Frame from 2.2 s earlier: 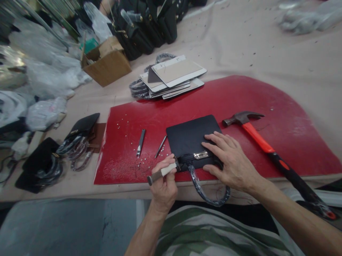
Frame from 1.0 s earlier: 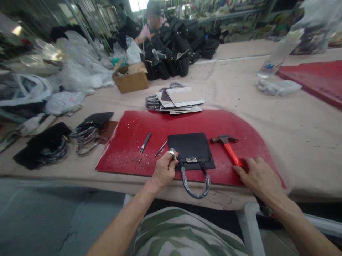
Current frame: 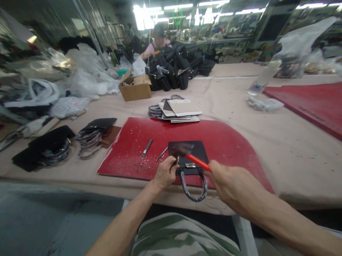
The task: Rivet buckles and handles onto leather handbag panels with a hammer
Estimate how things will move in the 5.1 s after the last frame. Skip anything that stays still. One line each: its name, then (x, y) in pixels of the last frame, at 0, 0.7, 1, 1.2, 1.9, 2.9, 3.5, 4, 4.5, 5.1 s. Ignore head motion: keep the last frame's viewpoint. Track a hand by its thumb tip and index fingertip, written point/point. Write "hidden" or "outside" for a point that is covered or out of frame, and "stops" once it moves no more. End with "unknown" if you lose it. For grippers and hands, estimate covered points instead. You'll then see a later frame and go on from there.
claw hammer with orange and black handle: (206, 166) (237, 161) (237, 161) (237, 161) (237, 161) (237, 161) (237, 161) (237, 161) (237, 161) (237, 167)
two-pronged steel punch: (177, 161) (174, 163) (163, 156) (171, 152) (195, 157) (186, 158) (188, 158) (191, 157) (197, 160) (196, 160)
left hand: (176, 165)/(179, 164) (175, 167)/(178, 165) (169, 161)/(170, 158) (178, 158)/(179, 155) (198, 163)/(199, 161) (190, 165)/(191, 163) (192, 166)/(194, 163) (193, 165)/(195, 163) (197, 165)/(200, 165) (196, 167)/(199, 164)
right hand: (215, 164)/(221, 176) (214, 168)/(212, 160) (206, 170)/(205, 162) (205, 170)/(205, 160) (208, 173)/(208, 160) (202, 179)/(199, 167) (202, 178)/(201, 168) (202, 178)/(201, 167) (202, 178)/(202, 168) (232, 176)/(232, 170)

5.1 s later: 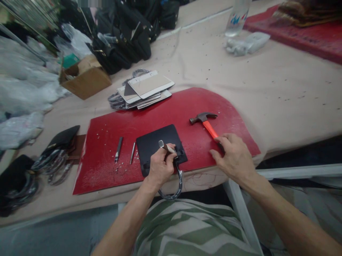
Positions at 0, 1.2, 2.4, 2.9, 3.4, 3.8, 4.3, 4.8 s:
claw hammer with orange and black handle: (216, 139) (226, 158) (213, 141) stops
two-pronged steel punch: (167, 147) (177, 145) (118, 135) (111, 147) (110, 153) stops
flat dark chisel punch: (119, 149) (119, 149) (119, 149) (119, 149) (119, 149) (119, 149) (119, 149) (122, 143)
left hand: (172, 153)/(175, 149) (176, 154)/(179, 151) (130, 139)/(133, 139) (113, 155)/(111, 157) (153, 163)/(154, 164) (143, 170)/(152, 171) (141, 173)/(151, 166) (121, 147)/(118, 146)
right hand: (213, 149)/(213, 143) (242, 168)/(252, 177) (182, 159)/(175, 150) (180, 157)/(176, 152) (178, 155)/(175, 157) (183, 154)/(178, 160) (174, 160)/(171, 158) (171, 161)/(171, 156)

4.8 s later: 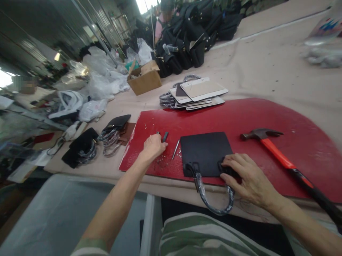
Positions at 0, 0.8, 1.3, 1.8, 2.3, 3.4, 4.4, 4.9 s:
claw hammer with orange and black handle: (287, 164) (287, 164) (287, 164) (287, 164) (287, 164) (287, 164) (263, 182) (275, 165)
flat dark chisel punch: (165, 139) (174, 148) (192, 159) (195, 159) (196, 161) (200, 160) (202, 162) (203, 161)
left hand: (164, 142)/(161, 141) (179, 151)/(176, 149) (196, 160)/(194, 157) (198, 162)/(197, 158) (200, 165)/(201, 160) (202, 165)/(206, 161) (203, 166)/(208, 163) (203, 166)/(208, 163)
right hand: (221, 172)/(222, 167) (222, 174)/(222, 169) (222, 174)/(222, 168) (222, 175)/(221, 169) (222, 174)/(221, 168) (243, 166)/(242, 162) (270, 181)/(288, 197) (265, 169)/(280, 183)

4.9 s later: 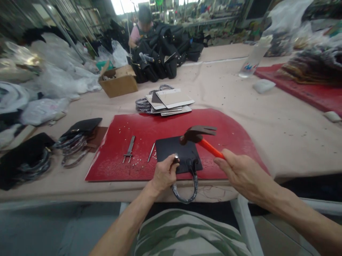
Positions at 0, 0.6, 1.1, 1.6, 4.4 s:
claw hammer with orange and black handle: (220, 156) (201, 154) stops
flat dark chisel punch: (176, 159) (171, 165) (173, 161) (177, 161) (135, 145)
left hand: (176, 164)/(180, 161) (174, 166)/(176, 163) (177, 163)/(178, 160) (178, 163)/(181, 160) (137, 144)/(137, 144)
right hand: (215, 159)/(224, 168) (196, 156)/(201, 157) (196, 157)/(201, 157) (196, 157)/(201, 157) (196, 159)/(204, 163)

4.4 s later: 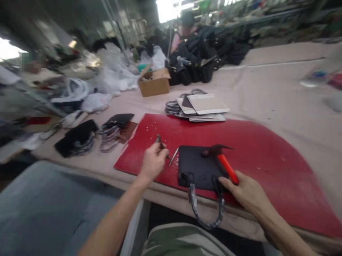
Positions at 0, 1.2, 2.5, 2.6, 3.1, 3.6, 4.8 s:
claw hammer with orange and black handle: (233, 176) (238, 178) (233, 177) (233, 177) (273, 180) (265, 202) (235, 174)
flat dark chisel punch: (162, 146) (150, 147) (150, 147) (150, 147) (150, 147) (150, 147) hidden
thin round steel punch: (174, 156) (179, 153) (203, 170) (203, 170) (206, 173) (206, 174) (164, 147)
left hand: (164, 146)/(164, 146) (180, 156)/(175, 159) (204, 172)/(205, 173) (204, 173)/(206, 174) (205, 176)/(209, 178) (206, 177)/(209, 179) (160, 141)/(158, 143)
right hand: (226, 179)/(235, 186) (224, 176)/(234, 183) (223, 178)/(232, 183) (223, 178)/(232, 183) (261, 183)/(267, 199) (279, 214)/(288, 231) (229, 175)/(234, 181)

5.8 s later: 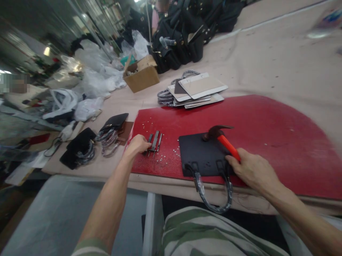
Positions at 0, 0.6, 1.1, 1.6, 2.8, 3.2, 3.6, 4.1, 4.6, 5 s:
claw hammer with orange and black handle: (235, 154) (233, 155) (233, 155) (233, 156) (232, 155) (232, 156) (231, 156) (231, 154) (263, 145) outside
flat dark chisel punch: (149, 142) (194, 151) (194, 154) (195, 154) (196, 154) (198, 154) (203, 157) (206, 158) (206, 158) (208, 157)
left hand: (151, 139)/(146, 143) (201, 152)/(192, 147) (202, 156)/(196, 152) (202, 156)/(197, 150) (202, 156)/(197, 150) (203, 157)/(201, 150) (205, 160)/(207, 158) (207, 163)/(210, 162) stops
right hand: (229, 156)/(236, 161) (229, 158)/(235, 160) (229, 158)/(235, 160) (229, 158)/(234, 160) (229, 159)/(235, 161) (229, 159)/(235, 161) (229, 159)/(234, 160) (229, 158)/(234, 159) (257, 150)/(257, 159) (334, 167)/(336, 182)

